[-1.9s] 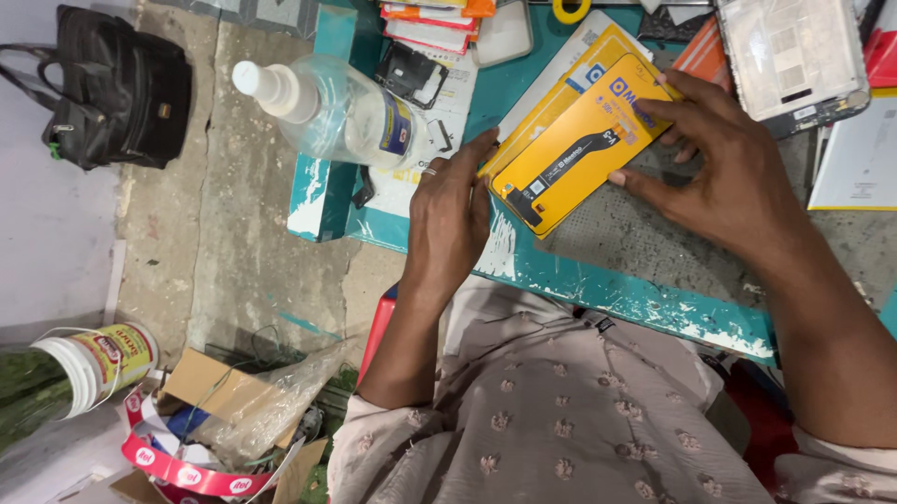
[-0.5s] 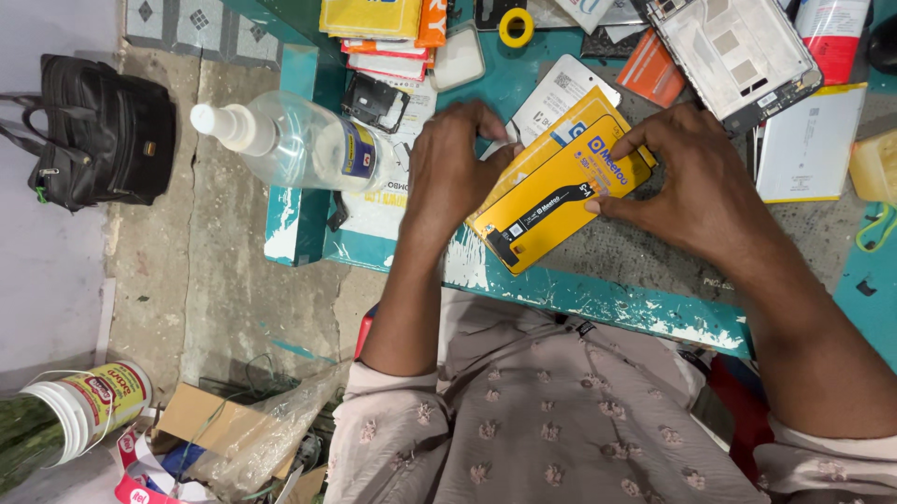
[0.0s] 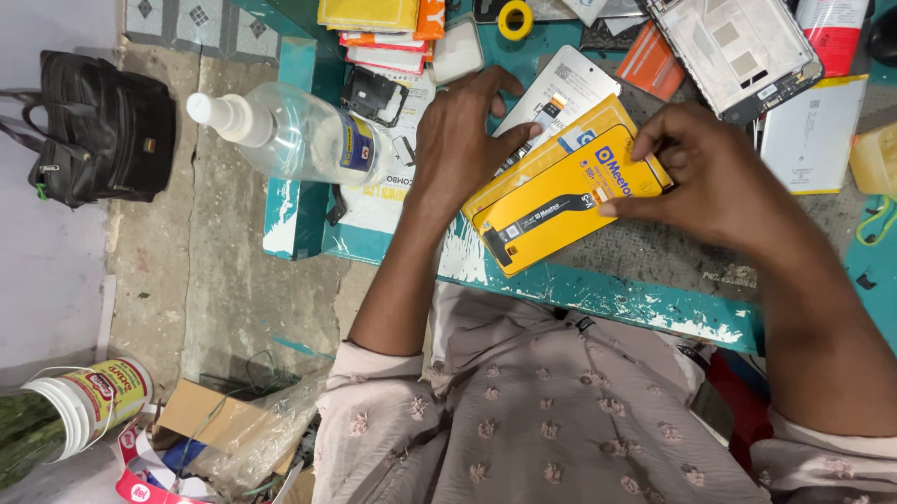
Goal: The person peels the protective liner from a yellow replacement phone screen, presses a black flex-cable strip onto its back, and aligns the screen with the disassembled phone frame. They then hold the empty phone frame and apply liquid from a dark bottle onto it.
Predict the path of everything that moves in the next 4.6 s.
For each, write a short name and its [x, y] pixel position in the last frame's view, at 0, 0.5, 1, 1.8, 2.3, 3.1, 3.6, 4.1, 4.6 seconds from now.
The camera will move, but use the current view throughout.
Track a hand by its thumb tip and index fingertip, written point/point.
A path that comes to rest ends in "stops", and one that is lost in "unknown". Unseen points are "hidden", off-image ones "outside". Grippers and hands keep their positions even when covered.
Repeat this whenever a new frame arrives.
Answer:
yellow replacement screen with its yellow sleeve: [568, 193] [620, 186] [619, 187] [609, 177] [579, 166] [552, 153] [547, 139] [541, 123] [499, 111]
white-backed phone screen: [554, 101] [553, 124] [559, 122] [546, 109] [505, 109] [505, 112] [503, 99] hidden hidden
left hand: [534, 134]/[512, 95] [529, 126]/[526, 108] [546, 160]/[502, 87] [536, 142]/[508, 73] [501, 108]/[465, 111] [505, 125]/[502, 120] [572, 221]/[537, 139] [547, 208]/[517, 134] [507, 189]/[477, 123]
right hand: [610, 208]/[635, 160] [690, 203]/[688, 149] [687, 203]/[690, 151] [678, 189]/[681, 136] [641, 135]/[655, 89] [618, 108]/[646, 70] [603, 119]/[621, 97] [614, 120]/[635, 97] [643, 103]/[660, 83]

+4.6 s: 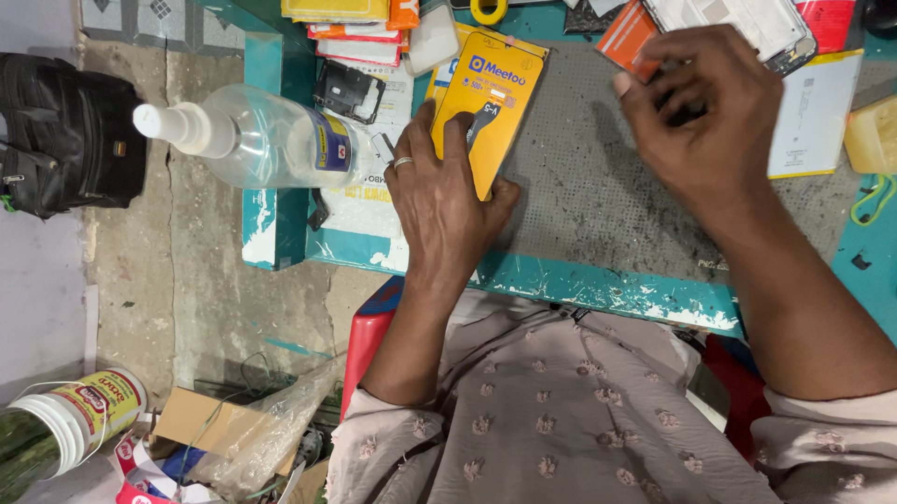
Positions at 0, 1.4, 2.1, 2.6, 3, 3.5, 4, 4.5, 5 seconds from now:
yellow replacement screen with its yellow sleeve: [484, 105] [499, 72] stops
disassembled phone frame: [743, 21] [584, 32] [663, 135] [657, 144] [666, 153] [615, 26] [633, 10] [633, 9] outside
left hand: [497, 183]/[461, 115] [556, 29]/outside [657, 123]/[666, 29] [657, 129]/[673, 41] [654, 131]/[668, 49] [575, 30]/outside outside outside outside
right hand: [634, 87]/[651, 65] [624, 114]/[704, 57] [726, 87]/[759, 20] [728, 61]/outside [716, 68]/[756, 38] [596, 183]/[706, 15] [804, 41]/[677, 18] [889, 41]/[669, 46] [724, 77]/[745, 71]

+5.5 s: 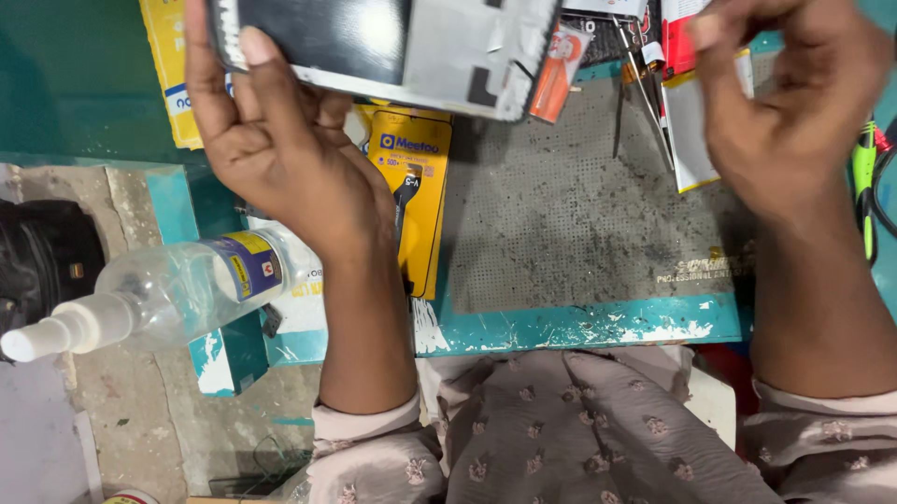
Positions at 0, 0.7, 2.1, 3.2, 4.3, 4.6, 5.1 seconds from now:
disassembled phone frame: [385, 39] [376, 45] [572, 41] [542, 178] [554, 186] [561, 176] [545, 181]
left hand: [262, 49]/[224, 15] [248, 54]/[206, 26] [518, 116]/[425, 30] [553, 104]/[540, 69] [578, 202]/[517, 92] [577, 305]/[579, 118] [586, 274]/[548, 138]
right hand: [707, 46]/[725, 46] [613, 99]/[605, 67] [671, 127]/[701, 30] [852, 125]/[867, 97] [567, 279]/[578, 240] [588, 270]/[599, 227] [660, 218]/[691, 177]

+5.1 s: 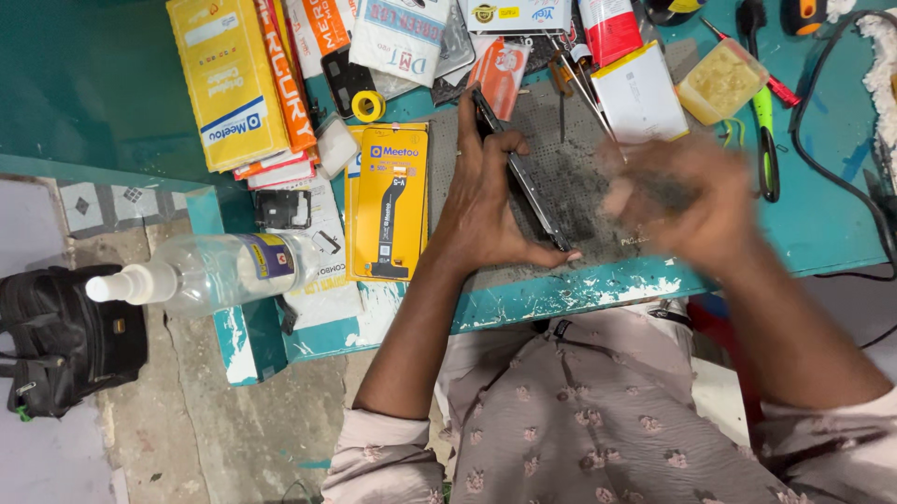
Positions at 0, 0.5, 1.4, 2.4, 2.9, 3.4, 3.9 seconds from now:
disassembled phone frame: [521, 175] [477, 195] [465, 193] [464, 194] [469, 194] [473, 198] [476, 203]
dark bottle: [674, 10] outside [718, 175] [716, 170] [712, 163] [701, 149] [696, 130]
left hand: [571, 256]/[518, 138] [531, 281]/[434, 173] [471, 222]/[417, 149] [519, 274]/[428, 175] [525, 294]/[430, 181] [531, 304]/[432, 174] [531, 304]/[436, 178]
right hand: [621, 188]/[642, 149] [700, 19]/outside [692, 219]/[657, 214] [683, 218]/[653, 212] [687, 210]/[651, 205] [663, 190]/[638, 186] [660, 167]/[626, 165]

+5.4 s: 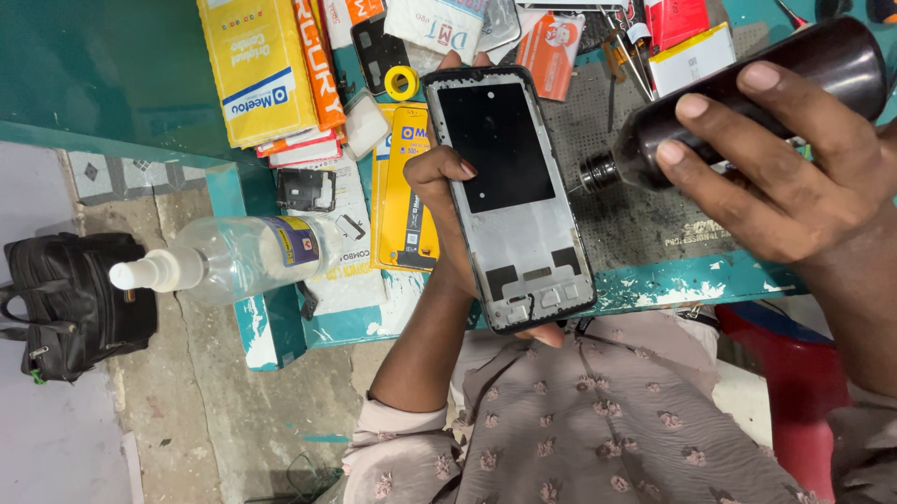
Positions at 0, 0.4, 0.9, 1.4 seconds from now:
dark bottle: [746, 109] [741, 86] [731, 62] [724, 44]
right hand: [702, 141]/[665, 137] [692, 123]/[659, 120] [688, 112]/[658, 104] [683, 83]/[659, 63]

